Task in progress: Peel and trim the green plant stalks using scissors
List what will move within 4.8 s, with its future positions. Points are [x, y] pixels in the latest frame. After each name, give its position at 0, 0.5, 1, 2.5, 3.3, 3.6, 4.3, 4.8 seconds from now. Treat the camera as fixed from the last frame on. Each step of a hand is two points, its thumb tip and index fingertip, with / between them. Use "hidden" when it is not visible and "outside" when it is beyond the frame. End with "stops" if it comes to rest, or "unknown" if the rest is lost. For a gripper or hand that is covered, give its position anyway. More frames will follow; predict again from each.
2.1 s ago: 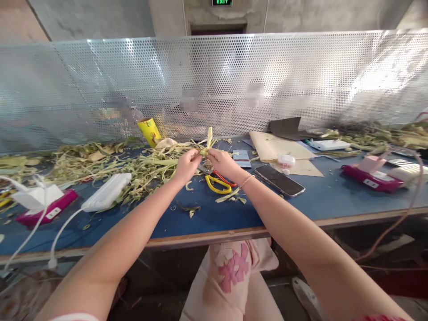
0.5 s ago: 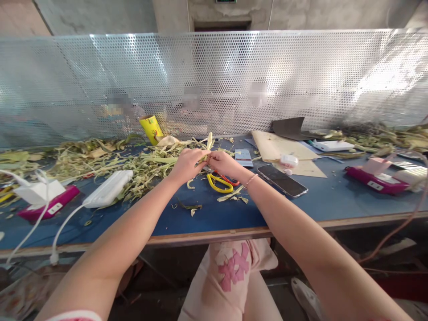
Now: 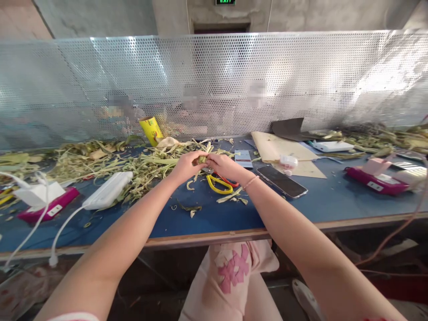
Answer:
left hand: [207, 164]/[209, 155] [206, 164]/[209, 157] [207, 164]/[209, 154] [202, 157]/[202, 162] [198, 158]/[200, 162] [198, 160]/[200, 166] [201, 162]/[204, 164] [201, 162]/[206, 162]

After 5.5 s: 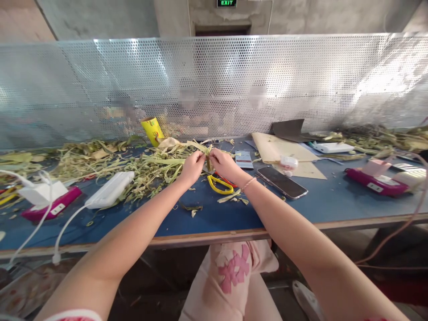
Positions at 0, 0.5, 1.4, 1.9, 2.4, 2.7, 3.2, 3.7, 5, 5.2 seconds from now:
left hand: [204, 156]/[204, 162] [207, 157]/[207, 160] [201, 159]/[206, 162] [200, 163]/[205, 167] [203, 160]/[204, 165] [204, 158]/[201, 165] [205, 160]/[204, 165] [211, 161]/[206, 165] [195, 149]/[198, 157] [199, 147]/[201, 155]

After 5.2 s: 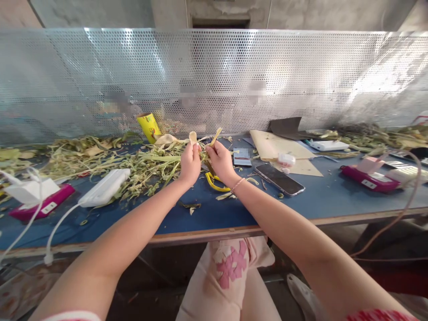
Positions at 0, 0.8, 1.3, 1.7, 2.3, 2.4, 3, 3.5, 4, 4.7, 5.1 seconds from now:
left hand: [197, 144]/[199, 152] [204, 147]/[201, 157] [198, 147]/[196, 155] [192, 148]/[192, 153] [205, 148]/[201, 154] [209, 151]/[204, 155] [202, 149]/[201, 151] [207, 153]/[207, 149] [202, 148]/[204, 151] [210, 161]/[210, 157] [209, 156]/[204, 152]
right hand: [208, 147]/[213, 155] [211, 146]/[213, 151] [206, 151]/[206, 155] [205, 152]/[205, 158] [211, 148]/[211, 152] [212, 148]/[212, 151] [214, 144]/[215, 149] [212, 144]/[216, 150] [212, 144]/[213, 147] [218, 141]/[219, 142] [207, 150]/[206, 147]

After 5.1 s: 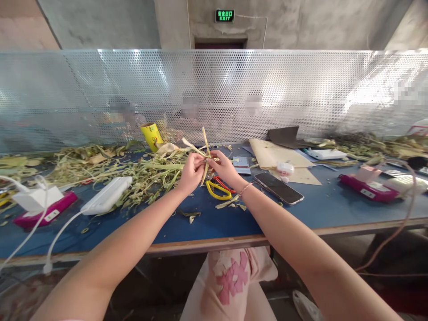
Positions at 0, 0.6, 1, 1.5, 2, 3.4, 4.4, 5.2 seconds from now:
pale green folded plant strips: [207, 158] [205, 157] [207, 165] [203, 162] [202, 164] [205, 167] stops
left hand: [209, 165]/[205, 161] [203, 158]/[206, 159] [209, 164]/[202, 169] [206, 159]/[199, 165] [207, 166]/[201, 167] [202, 164]/[197, 167] [209, 166]/[202, 171] [210, 172]/[204, 170]
right hand: [207, 159]/[207, 156] [207, 161]/[204, 162] [205, 165]/[206, 163] [206, 170]/[202, 154] [203, 169]/[201, 169] [210, 163]/[214, 161] [215, 155]/[214, 161] [208, 159]/[208, 163]

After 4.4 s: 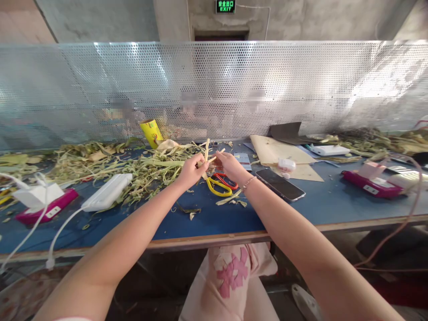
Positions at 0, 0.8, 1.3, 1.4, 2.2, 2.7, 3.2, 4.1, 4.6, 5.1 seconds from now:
left hand: [209, 163]/[202, 168] [210, 169]/[204, 166] [214, 167]/[209, 162] [214, 167]/[210, 163] [209, 161]/[208, 158] [208, 157]/[209, 158] [208, 158]/[204, 159] [203, 154]/[200, 162] stops
right hand: [215, 151]/[214, 157] [208, 156]/[208, 159] [208, 161]/[209, 165] [208, 163]/[209, 166] [210, 161]/[212, 164] [212, 160]/[215, 164] [210, 162]/[212, 165] [212, 153]/[208, 152] [213, 151]/[214, 158] [203, 158]/[200, 160]

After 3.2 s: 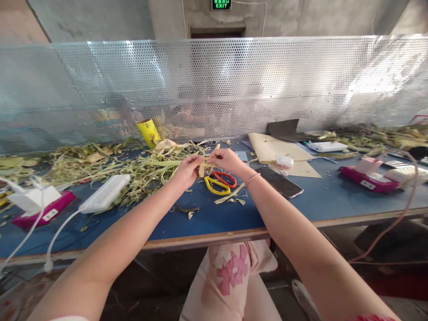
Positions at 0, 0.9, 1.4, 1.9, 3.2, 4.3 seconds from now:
left hand: [205, 157]/[202, 158] [200, 153]/[198, 161] [201, 157]/[198, 161] [199, 155]/[196, 159] [195, 152]/[193, 157] [200, 155]/[193, 155]
right hand: [207, 161]/[210, 164] [210, 152]/[206, 151] [210, 150]/[211, 157] [200, 157]/[198, 159] [210, 152]/[205, 148] [208, 153]/[207, 156]

